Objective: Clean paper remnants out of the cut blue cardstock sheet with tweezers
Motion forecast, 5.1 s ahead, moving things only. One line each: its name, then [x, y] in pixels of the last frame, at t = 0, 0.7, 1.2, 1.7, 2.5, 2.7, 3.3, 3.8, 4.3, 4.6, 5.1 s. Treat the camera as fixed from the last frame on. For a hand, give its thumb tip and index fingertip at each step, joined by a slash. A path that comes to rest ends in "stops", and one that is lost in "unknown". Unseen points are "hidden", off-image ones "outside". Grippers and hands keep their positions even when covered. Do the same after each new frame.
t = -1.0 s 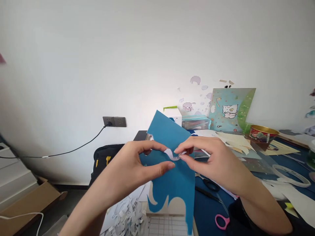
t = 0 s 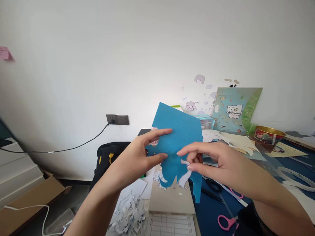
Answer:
blue cardstock sheet: [177, 144] [183, 134] [163, 115] [159, 106] [163, 108] [163, 113] [159, 107] [161, 109] [160, 108] [158, 111] [136, 99]
curved white paper strip: [185, 163] [168, 151] [174, 139] [172, 136] [172, 139] [171, 140] [171, 140] [171, 140] [170, 140] [172, 140] [165, 139]
left hand: [168, 152]/[169, 132] [170, 139]/[170, 128] [157, 130]/[146, 122] [160, 132]/[148, 129] [168, 134]/[154, 130] [170, 137]/[156, 130] [174, 138]/[166, 136] [175, 140]/[166, 139] [175, 140]/[166, 139] [164, 130]/[157, 137] [147, 123]/[138, 141]
right hand: [189, 162]/[179, 158] [174, 151]/[171, 153] [181, 139]/[181, 140] [177, 139]/[179, 143] [175, 141]/[182, 142] [175, 142]/[182, 144] [177, 137]/[180, 142] [177, 139]/[182, 146] [176, 139]/[182, 147] [176, 138]/[178, 145] [180, 135]/[176, 138]

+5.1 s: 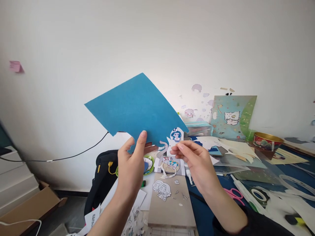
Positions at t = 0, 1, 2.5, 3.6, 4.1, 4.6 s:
blue cardstock sheet: [137, 110] [149, 119] [156, 121] [154, 117] stops
curved white paper strip: [164, 147] [186, 142] [183, 138] [185, 137] [185, 138] [182, 137]
left hand: [147, 132]/[138, 150] [149, 133]/[144, 142] [158, 137]/[152, 138] [164, 141]/[154, 140] [160, 141]/[152, 138] [159, 141]/[151, 137]
right hand: [178, 144]/[175, 146] [190, 142]/[190, 145] [188, 137]/[191, 138] [190, 138]/[190, 133] [189, 138]/[189, 134] [186, 141]/[186, 132]

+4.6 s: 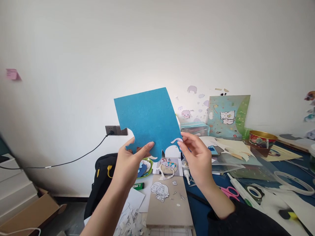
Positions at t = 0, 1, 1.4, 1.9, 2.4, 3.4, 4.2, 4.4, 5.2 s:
blue cardstock sheet: [148, 121] [123, 160] [131, 169] [133, 171] [127, 177] stops
curved white paper strip: [177, 140] [188, 179] [187, 183] [189, 183] [180, 191] hidden hidden hidden hidden
round paper cutout with line drawing: hidden hidden hidden hidden hidden hidden hidden [156, 189] [165, 184]
left hand: [154, 144]/[147, 141] [119, 168]/[119, 167] [126, 173]/[125, 171] [122, 175]/[119, 174] [146, 176]/[149, 182] [151, 180]/[152, 184] [155, 187]/[154, 189] [152, 185]/[152, 187] [157, 184]/[158, 187]
right hand: [180, 143]/[180, 135] [192, 176]/[192, 178] [189, 181]/[189, 181] [190, 182]/[190, 186] [186, 195]/[182, 189] [184, 194]/[182, 196] [157, 221]/[154, 194] [157, 221]/[154, 198] [169, 186]/[171, 190]

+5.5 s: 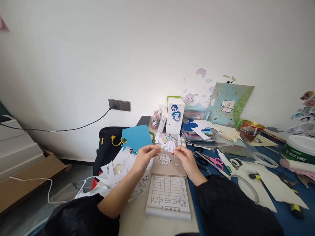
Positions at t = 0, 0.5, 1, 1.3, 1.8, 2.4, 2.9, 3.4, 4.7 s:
round paper cutout with line drawing: [169, 147] [170, 148] [167, 150] [167, 150] [171, 146] [171, 147] [168, 151] [170, 158] [165, 155]
left hand: [159, 146]/[160, 149] [160, 147]/[161, 149] [164, 149]/[164, 152] [164, 149]/[163, 153] [160, 153]/[157, 157] [162, 153]/[158, 154] [165, 152]/[165, 155] [169, 153]/[167, 153] [168, 155]/[171, 154]
right hand: [172, 147]/[173, 153] [173, 148]/[175, 152] [171, 151]/[171, 155] [170, 151]/[171, 154] [176, 148]/[176, 150] [175, 148]/[176, 151] [172, 152]/[173, 155] [178, 154]/[173, 156] [173, 156]/[168, 155]

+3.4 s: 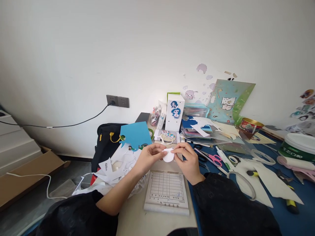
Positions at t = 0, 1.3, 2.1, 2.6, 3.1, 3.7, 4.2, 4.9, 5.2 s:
round paper cutout with line drawing: [168, 155] [164, 152] stops
left hand: [167, 150]/[166, 150] [166, 152]/[169, 151] [165, 154]/[167, 154] [165, 153]/[168, 153] [166, 151]/[167, 156] stops
right hand: [176, 151]/[171, 153] [171, 153]/[166, 152] stops

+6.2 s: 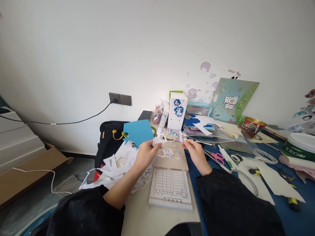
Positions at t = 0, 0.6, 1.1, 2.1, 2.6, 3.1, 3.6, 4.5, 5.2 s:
left hand: [161, 142]/[159, 147] [169, 154]/[166, 155] [167, 153]/[163, 155] [169, 151]/[172, 151] [172, 148]/[174, 152] [170, 147]/[174, 155] [173, 150]/[173, 151] stops
right hand: [183, 141]/[181, 145] [181, 146]/[179, 145] [179, 147]/[177, 145] [180, 146]/[175, 147] [180, 148]/[173, 145] [178, 152]/[174, 154] [176, 151]/[172, 149] [174, 150]/[174, 154] [176, 149]/[177, 149]

